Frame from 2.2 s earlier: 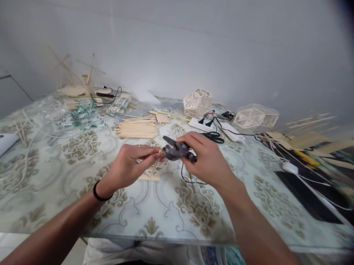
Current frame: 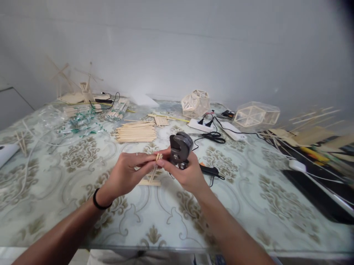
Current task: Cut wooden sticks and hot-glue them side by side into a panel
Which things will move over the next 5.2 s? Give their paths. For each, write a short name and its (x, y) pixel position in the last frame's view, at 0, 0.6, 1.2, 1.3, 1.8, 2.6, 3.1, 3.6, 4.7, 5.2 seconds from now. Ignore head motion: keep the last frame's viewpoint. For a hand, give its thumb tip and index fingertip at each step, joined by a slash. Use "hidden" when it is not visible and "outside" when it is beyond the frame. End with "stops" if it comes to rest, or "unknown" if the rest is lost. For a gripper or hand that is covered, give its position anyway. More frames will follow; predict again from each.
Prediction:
black metal hand cutter: (179, 152) (186, 157) (175, 163) (175, 162) (175, 158) (174, 160) (170, 165) (173, 165) (190, 153) (190, 158)
short wooden stick: (155, 167) (161, 168) (157, 169) (158, 170) (162, 167) (161, 168) (158, 171) (161, 177) (174, 153) (173, 156)
thin wooden stick: (153, 167) (151, 146) hidden hidden hidden hidden hidden hidden hidden hidden
thin wooden stick: hidden hidden hidden hidden hidden (131, 145) (155, 157) (155, 160) (153, 156) (160, 162)
left hand: (157, 164)/(162, 162) (148, 154)/(149, 156) (141, 156)/(141, 149) (139, 153)/(139, 146) (117, 148)/(117, 142) (119, 140)/(117, 140) (152, 152)/(151, 157) (155, 176)/(158, 178) (152, 172)/(155, 176) (154, 174)/(155, 180)
right hand: (156, 160)/(156, 158) (162, 160)/(166, 163) (157, 165)/(160, 170) (159, 164)/(161, 168) (162, 159)/(163, 164) (160, 161)/(163, 166) (157, 168)/(157, 169) (160, 168)/(158, 167) (170, 154)/(171, 155) (165, 161)/(166, 160)

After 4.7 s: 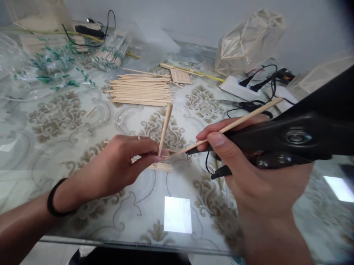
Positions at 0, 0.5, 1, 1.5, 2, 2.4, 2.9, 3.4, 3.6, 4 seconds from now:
black metal hand cutter: (293, 138) (285, 150) (287, 157) (267, 156) (261, 158) (255, 161) (246, 164) (238, 165) (236, 161) (235, 164)
short wooden stick: (224, 130) (216, 137) (205, 144) (193, 148) (186, 146) (185, 146) (179, 148) (177, 149) (180, 148) (181, 149)
thin wooden stick: (165, 130) (176, 141) (183, 146) (181, 147) (181, 147) (181, 146) (175, 149) (172, 151) (176, 148) (177, 150)
left hand: (160, 157)/(165, 162) (164, 161)/(165, 168) (166, 164)/(169, 170) (166, 163)/(167, 169) (165, 162)/(166, 169) (164, 164)/(166, 170) (164, 164)/(165, 172) (162, 164)/(161, 173) (169, 165)/(170, 169) (173, 163)/(172, 170)
right hand: (207, 131)/(214, 136) (192, 143)/(198, 145) (189, 151)/(197, 153) (185, 154)/(195, 152) (186, 154)/(194, 155) (186, 153)/(195, 153) (181, 156)/(189, 157) (179, 159)/(184, 161) (181, 158)/(184, 161) (188, 159)/(189, 160)

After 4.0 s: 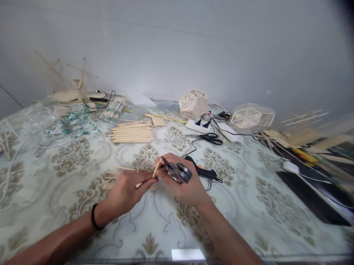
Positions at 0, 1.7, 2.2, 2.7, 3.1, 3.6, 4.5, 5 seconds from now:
black metal hand cutter: (177, 172) (168, 163) (169, 163) (167, 161) (168, 160) (201, 133) (176, 158) (172, 171)
short wooden stick: (157, 169) hidden hidden (149, 184) (151, 184) (152, 178) (153, 168) (156, 169)
thin wooden stick: (155, 169) hidden hidden (147, 184) (149, 184) (150, 177) (151, 167) (154, 169)
right hand: (159, 172)/(158, 172) (178, 163)/(169, 159) (178, 161)/(171, 159) (174, 159)/(172, 157) (165, 159)/(165, 148) (181, 138)/(187, 152) (162, 161)/(162, 157) (155, 173)/(156, 173)

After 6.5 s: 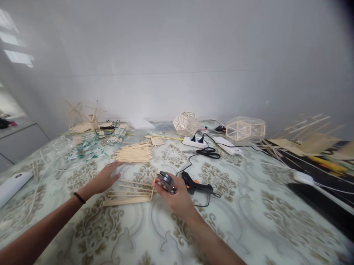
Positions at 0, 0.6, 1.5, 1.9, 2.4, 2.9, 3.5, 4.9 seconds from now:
black metal hand cutter: (166, 183) (167, 182) (164, 174) (148, 172) (162, 174) (160, 186) (162, 178) (158, 180)
short wooden stick: (154, 185) (154, 185) (149, 182) (137, 182) (141, 189) (146, 171) (146, 173) (143, 179)
thin wooden stick: hidden (133, 164) (133, 162) (132, 167) (136, 171) (144, 178) (144, 175) (142, 177)
left hand: (121, 172)/(121, 165) (120, 171)/(120, 165) (124, 160)/(121, 162) (130, 170)/(134, 168) (138, 184)/(138, 187) (140, 189)/(144, 191) stops
right hand: (153, 183)/(153, 179) (153, 183)/(152, 175) (147, 179)/(149, 176) (135, 180)/(139, 183) (143, 176)/(142, 176) (142, 184)/(141, 182) stops

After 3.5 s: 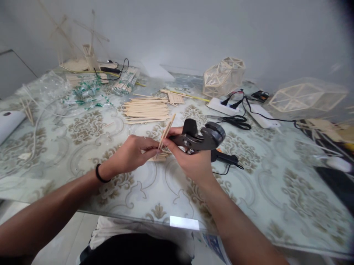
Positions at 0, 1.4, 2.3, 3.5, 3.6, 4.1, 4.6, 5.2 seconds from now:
black metal hand cutter: (195, 140) (186, 141) (179, 143) (180, 126) (179, 126) (181, 127) (182, 126) (181, 124)
short wooden stick: (168, 131) (162, 137) (165, 136) hidden hidden hidden hidden (157, 148)
thin wooden stick: (164, 133) (164, 136) (164, 135) (164, 133) (163, 133) (160, 141) (157, 143) (152, 151)
left hand: (160, 151)/(160, 154) (158, 150)/(159, 151) (162, 149)/(159, 147) (161, 150)/(160, 147) (161, 150)/(160, 147) (161, 150)/(161, 147) (163, 147)/(162, 144) (165, 138)/(163, 136)
right hand: (164, 140)/(165, 137) (160, 141)/(163, 140) (162, 141)/(164, 145) (192, 127)/(183, 120) (192, 127)/(183, 120) (191, 126)/(186, 121) (180, 122)/(186, 121) (183, 124)/(184, 118)

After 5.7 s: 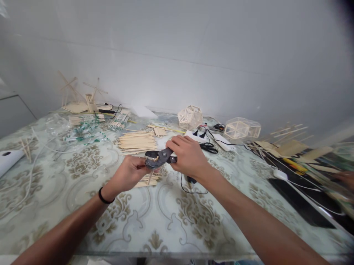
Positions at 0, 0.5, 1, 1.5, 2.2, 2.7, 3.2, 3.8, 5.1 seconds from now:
black metal hand cutter: (165, 155) (166, 156) (181, 153) (176, 158) (181, 168) (186, 165) (185, 165) (185, 165) (173, 165)
short wooden stick: (150, 175) (150, 175) (151, 167) (156, 166) (162, 165) (165, 165) (165, 165) (165, 165) (157, 170)
thin wooden stick: (149, 175) (149, 175) (152, 166) (156, 164) (160, 162) (148, 170) (147, 170) (147, 170) hidden
thin wooden stick: hidden hidden hidden hidden hidden hidden (140, 152) hidden (148, 161)
right hand: (171, 155)/(167, 151) (165, 153)/(165, 145) (165, 158)/(166, 153) (165, 162)/(165, 165) (160, 167)/(160, 169) (164, 166)/(165, 168) (165, 166)/(164, 167) (165, 166)/(165, 167) (158, 168)/(158, 169)

